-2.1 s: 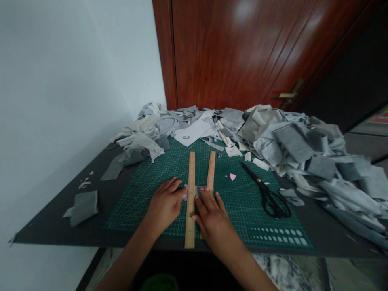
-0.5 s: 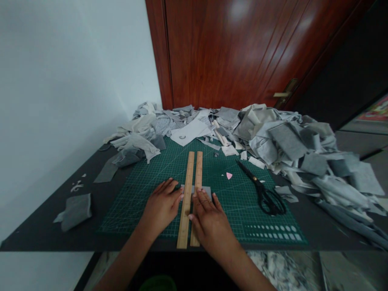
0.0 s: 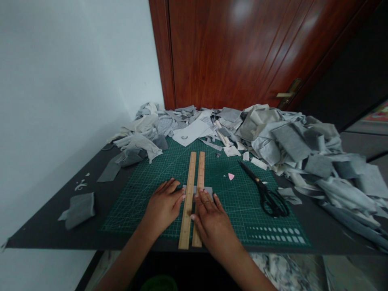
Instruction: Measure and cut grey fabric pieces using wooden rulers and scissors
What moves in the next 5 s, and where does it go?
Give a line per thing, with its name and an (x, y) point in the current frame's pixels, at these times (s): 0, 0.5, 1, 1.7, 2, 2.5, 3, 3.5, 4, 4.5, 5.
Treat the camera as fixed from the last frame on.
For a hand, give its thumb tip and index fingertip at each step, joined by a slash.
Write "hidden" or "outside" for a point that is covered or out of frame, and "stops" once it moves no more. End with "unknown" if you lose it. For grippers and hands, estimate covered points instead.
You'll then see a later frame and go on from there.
right hand: (193, 214)/(193, 195) (195, 214)/(195, 195) (207, 213)/(198, 199) (191, 224)/(193, 197) (188, 231)/(183, 203) stops

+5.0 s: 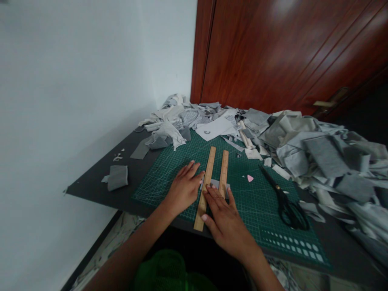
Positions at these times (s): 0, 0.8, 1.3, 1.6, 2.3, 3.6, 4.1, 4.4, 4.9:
wooden ruler: (206, 187) (207, 176) stops
left hand: (198, 182)/(206, 175) (219, 188)/(224, 180) (223, 202)/(226, 188) (224, 202)/(226, 187) (224, 205)/(228, 191) stops
right hand: (204, 216)/(202, 191) (203, 220)/(205, 189) (226, 232)/(216, 200) (230, 239)/(218, 205) (235, 241)/(220, 209) (235, 241)/(221, 206) (245, 225)/(229, 200) (243, 218)/(229, 198) (247, 188)/(248, 174)

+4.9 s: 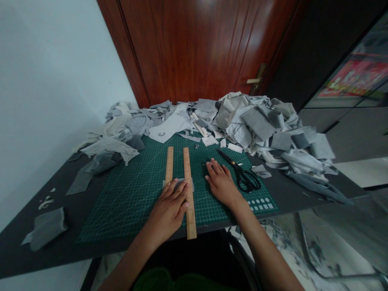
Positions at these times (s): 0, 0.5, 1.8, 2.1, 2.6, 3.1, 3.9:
pink tailor's chalk: (212, 160) hidden hidden (193, 216) (196, 180) (194, 179) (194, 176)

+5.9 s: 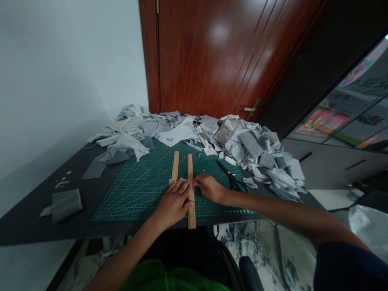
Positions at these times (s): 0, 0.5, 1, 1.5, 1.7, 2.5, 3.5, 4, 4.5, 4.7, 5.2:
pink tailor's chalk: (195, 184) (195, 187) (195, 179) (195, 186) (195, 188) (194, 180) (197, 216) (182, 226) (152, 193) (149, 197) (152, 194)
left hand: (192, 202)/(194, 187) (191, 202)/(193, 188) (191, 202)/(194, 187) (191, 202)/(194, 188) (191, 202)/(194, 188) (191, 202)/(194, 186) (189, 202)/(194, 188) (191, 202)/(195, 188) (187, 202)/(192, 186) (187, 203)/(191, 185) (191, 203)/(192, 199)
right hand: (197, 183)/(195, 187) (196, 188)/(195, 192) (196, 179)/(194, 181) (196, 186)/(195, 188) (196, 188)/(196, 190) (196, 179)/(194, 181) (195, 211)/(198, 214) (179, 235)/(176, 228) (153, 192)/(147, 198) (151, 195)/(143, 201) (169, 190)/(169, 190)

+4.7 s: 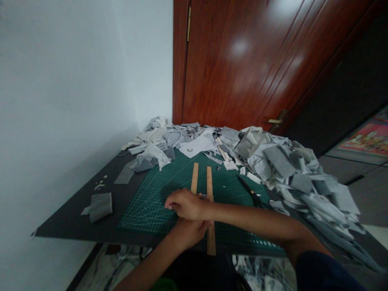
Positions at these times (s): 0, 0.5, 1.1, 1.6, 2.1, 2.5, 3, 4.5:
wooden ruler: (193, 190) (193, 190) (193, 190) (193, 190) (193, 205) stops
left hand: (207, 220)/(212, 200) (211, 220)/(212, 216) (210, 219)/(214, 211) (208, 240)/(211, 228) (196, 248)/(195, 238) (196, 248)/(194, 238) (194, 243)/(195, 239) (195, 243)/(197, 241)
right hand: (172, 205)/(165, 211) (189, 203)/(189, 202) (191, 201)/(191, 204) (197, 200)/(191, 203) (195, 211)/(190, 201) (195, 210)/(190, 200) (195, 212)/(189, 197) (195, 213)/(190, 196)

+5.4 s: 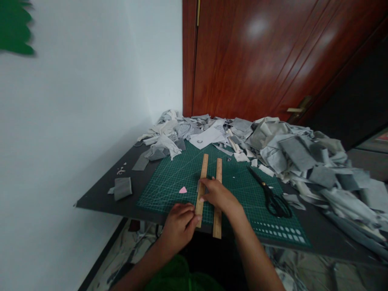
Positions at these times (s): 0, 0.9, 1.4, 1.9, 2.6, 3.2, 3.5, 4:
pink tailor's chalk: (183, 190) (193, 183) (196, 178) (196, 183) (197, 181) stops
left hand: (198, 216)/(198, 222) (189, 182)/(194, 185) (195, 177)/(198, 181) (198, 181)/(202, 185) (199, 180)/(202, 184) (199, 179)/(201, 185) (199, 178)/(201, 185) (197, 178)/(198, 184)

